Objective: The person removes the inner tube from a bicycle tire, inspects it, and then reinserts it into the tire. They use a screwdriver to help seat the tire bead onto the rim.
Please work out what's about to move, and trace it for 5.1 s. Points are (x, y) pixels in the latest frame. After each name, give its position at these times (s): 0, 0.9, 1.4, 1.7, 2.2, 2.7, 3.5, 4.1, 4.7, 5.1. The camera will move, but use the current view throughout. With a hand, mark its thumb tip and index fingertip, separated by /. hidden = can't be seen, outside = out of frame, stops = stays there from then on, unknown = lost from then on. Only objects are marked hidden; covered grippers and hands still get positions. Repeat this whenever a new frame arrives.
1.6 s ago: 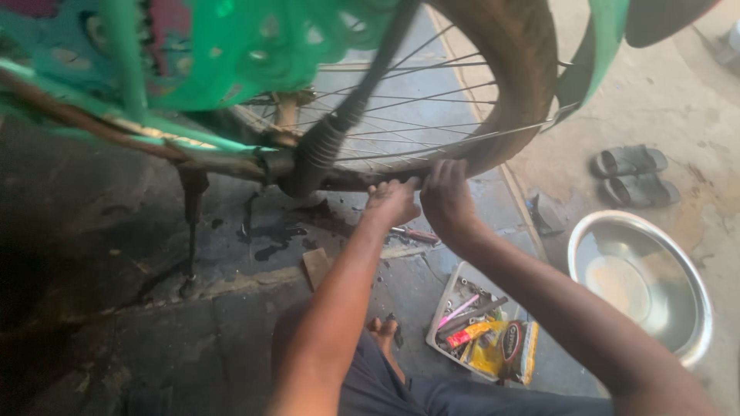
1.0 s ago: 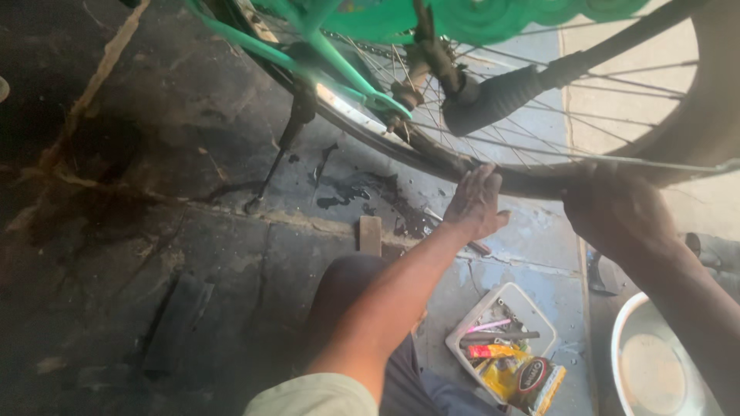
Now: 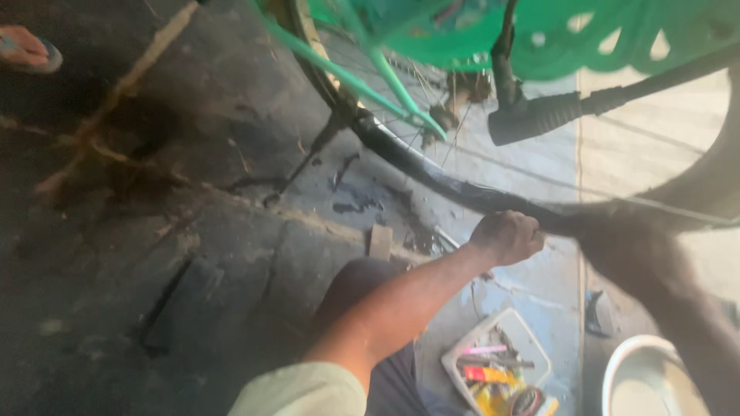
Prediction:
bicycle rear wheel with dusty tire: (676, 202) (688, 190) (675, 177) (681, 192) (661, 213) (666, 200) (674, 188) (661, 163) (610, 184) (650, 170)
black rubber inner tube: (457, 191) (454, 200) (430, 178) (448, 187) (446, 182) (466, 182) (468, 185) hidden hidden hidden
left hand: (537, 242)/(529, 231) (533, 231)/(515, 200) (523, 233)/(522, 201) (487, 222)/(472, 192) (524, 219)/(515, 198) (474, 209)/(472, 192) (469, 206)/(478, 196) (492, 206)/(492, 193) (529, 220)/(518, 199) (600, 201)/(580, 189)
right hand: (583, 214)/(580, 207) (581, 216)/(587, 217) (526, 224)/(528, 209) (578, 227)/(578, 228) (553, 241)/(568, 226) (561, 233)/(570, 232) (504, 213)/(510, 209) (501, 244)/(529, 228) (597, 209)/(610, 190) (645, 197)/(639, 181)

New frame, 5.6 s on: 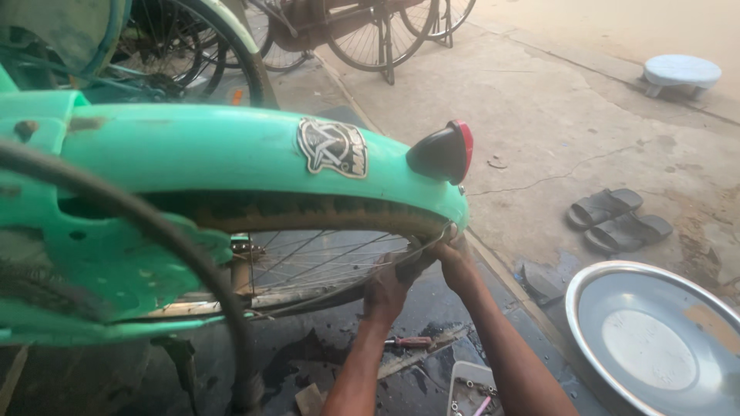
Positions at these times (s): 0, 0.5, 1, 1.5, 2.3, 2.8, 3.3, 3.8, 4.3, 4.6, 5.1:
bicycle rear wheel with dusty tire: (425, 231) (423, 222) (421, 218) (426, 222) (426, 215) (440, 220) (439, 234) (436, 221) (444, 215) (434, 213) (427, 227)
left hand: (414, 270)/(402, 258) (395, 301)/(380, 287) (389, 303)/(375, 284) (397, 275)/(377, 278) (370, 298)/(361, 284) (389, 301)/(385, 284) (396, 282)/(387, 278) (353, 330)/(344, 303) (342, 312)/(335, 302) (336, 314)/(328, 297) (113, 396)/(111, 389)
right hand: (433, 249)/(425, 234) (425, 250)/(413, 240) (420, 244)/(409, 240) (419, 254)/(404, 241) (415, 252)/(406, 250) (436, 256)/(423, 257) (445, 249)/(425, 254) (446, 250)/(427, 253) (470, 244)/(419, 234) (449, 243)/(419, 230) (459, 246)/(416, 245)

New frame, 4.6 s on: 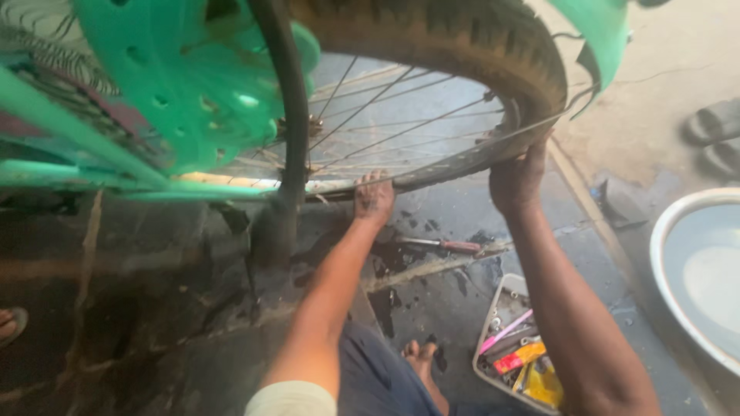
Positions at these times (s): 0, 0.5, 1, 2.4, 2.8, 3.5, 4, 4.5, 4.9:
bicycle rear wheel with dusty tire: (535, 92) (542, 98) (477, 163) (553, 99) (548, 121) (529, 140) (542, 130) (567, 124) (550, 132)
left hand: (391, 189)/(385, 172) (195, 212)/(192, 206) (201, 219)/(157, 173) (351, 260)/(340, 240) (504, 189)/(504, 159) (534, 171)/(526, 152) (564, 145)/(543, 120) (527, 216)/(506, 184) (538, 180)/(509, 183)
right hand: (553, 128)/(514, 109) (561, 134)/(505, 126) (516, 139)/(473, 142) (549, 148)/(527, 148) (536, 158)/(543, 125) (481, 196)/(507, 178) (505, 168)/(531, 139) (535, 172)/(530, 163) (535, 180)/(523, 163)

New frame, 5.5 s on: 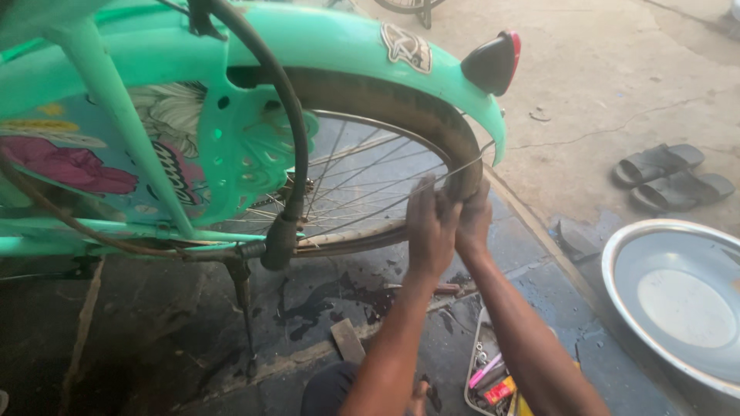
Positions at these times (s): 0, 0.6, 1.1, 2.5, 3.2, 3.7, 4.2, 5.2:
bicycle rear wheel with dusty tire: (460, 156) (455, 148) (451, 159) (472, 171) (458, 148) (439, 180) (345, 237) (438, 171)
left hand: (456, 204)/(432, 180) (445, 200)/(435, 179) (452, 194)/(446, 166) (470, 225)/(455, 198) (455, 184)/(443, 166) (426, 197)/(420, 178) (430, 206)/(428, 200) (405, 229)/(396, 207)
right hand: (441, 193)/(464, 182) (453, 197)/(474, 170) (433, 201)/(444, 189) (444, 217)/(474, 198) (457, 196)/(475, 169) (415, 200)/(425, 188) (418, 223)/(427, 205) (609, 266)/(615, 267)

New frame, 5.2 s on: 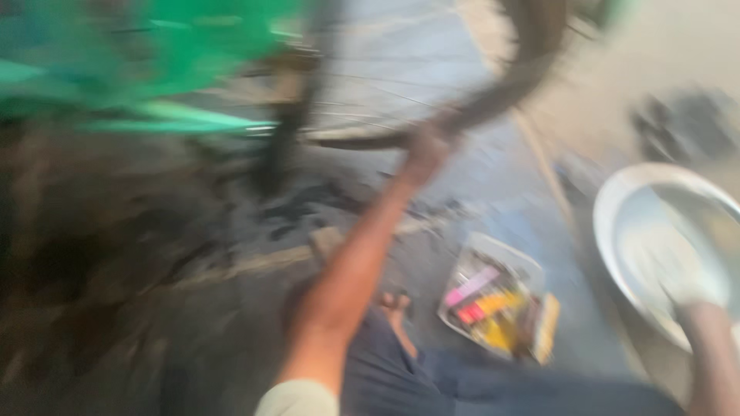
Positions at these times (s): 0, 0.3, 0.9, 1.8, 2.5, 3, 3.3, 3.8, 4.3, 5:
bicycle rear wheel with dusty tire: (532, 58) (476, 95) (612, 22) (648, 2) (609, 6) (595, 16) (609, 23) (621, 32) (623, 31) (621, 23)
red-handled screwdriver: hidden hidden (467, 161) (563, 139) (565, 138) (508, 199) (459, 128) (465, 117) (616, 112) (536, 222)
left hand: (465, 129)/(461, 100) (544, 110)/(538, 70) (475, 149)/(493, 116) (499, 104)/(500, 81) (471, 121)/(471, 110) (491, 119)/(488, 92) (465, 122)/(480, 117) (486, 108)/(474, 92) (525, 111)/(523, 92) (512, 116)/(510, 98)
right hand: (689, 216)/(696, 219) (581, 174)/(589, 171) (469, 168)/(455, 166) (531, 155)/(518, 144) (543, 153)/(547, 156) (504, 207)/(488, 210) (459, 120)/(448, 122) (489, 102)/(477, 102) (625, 115)/(618, 110) (513, 201)/(505, 208)

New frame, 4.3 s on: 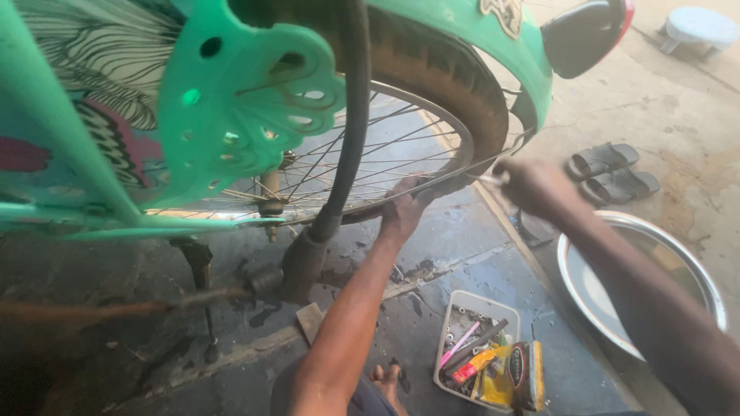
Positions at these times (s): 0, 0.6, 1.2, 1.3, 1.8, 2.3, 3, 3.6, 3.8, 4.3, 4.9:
bicycle rear wheel with dusty tire: (488, 127) (486, 121) (490, 123) (490, 123) (473, 136) (471, 130) (479, 120) (489, 112) (487, 134) (473, 125) (481, 116)
red-handled screwdriver: (499, 181) (463, 279) (385, 194) (387, 189) (391, 182) (418, 205) (469, 196) (461, 203) (514, 244) (476, 240) (421, 266)
left hand: (434, 188)/(430, 173) (425, 192)/(421, 177) (380, 188)/(389, 174) (377, 195)/(382, 180) (388, 191)/(378, 176) (417, 195)/(412, 180) (429, 187)/(432, 170) (404, 203)/(392, 189) (392, 213)/(372, 190) (387, 210)/(375, 196) (393, 209)/(378, 189)
right hand: (507, 184)/(501, 180) (441, 263)/(436, 271) (397, 186)/(387, 190) (400, 179)/(388, 183) (409, 174)/(399, 172) (405, 189)/(407, 195) (467, 192)/(468, 189) (440, 211)/(435, 206) (506, 258)/(508, 250) (480, 227)/(461, 236) (417, 241)/(402, 257)

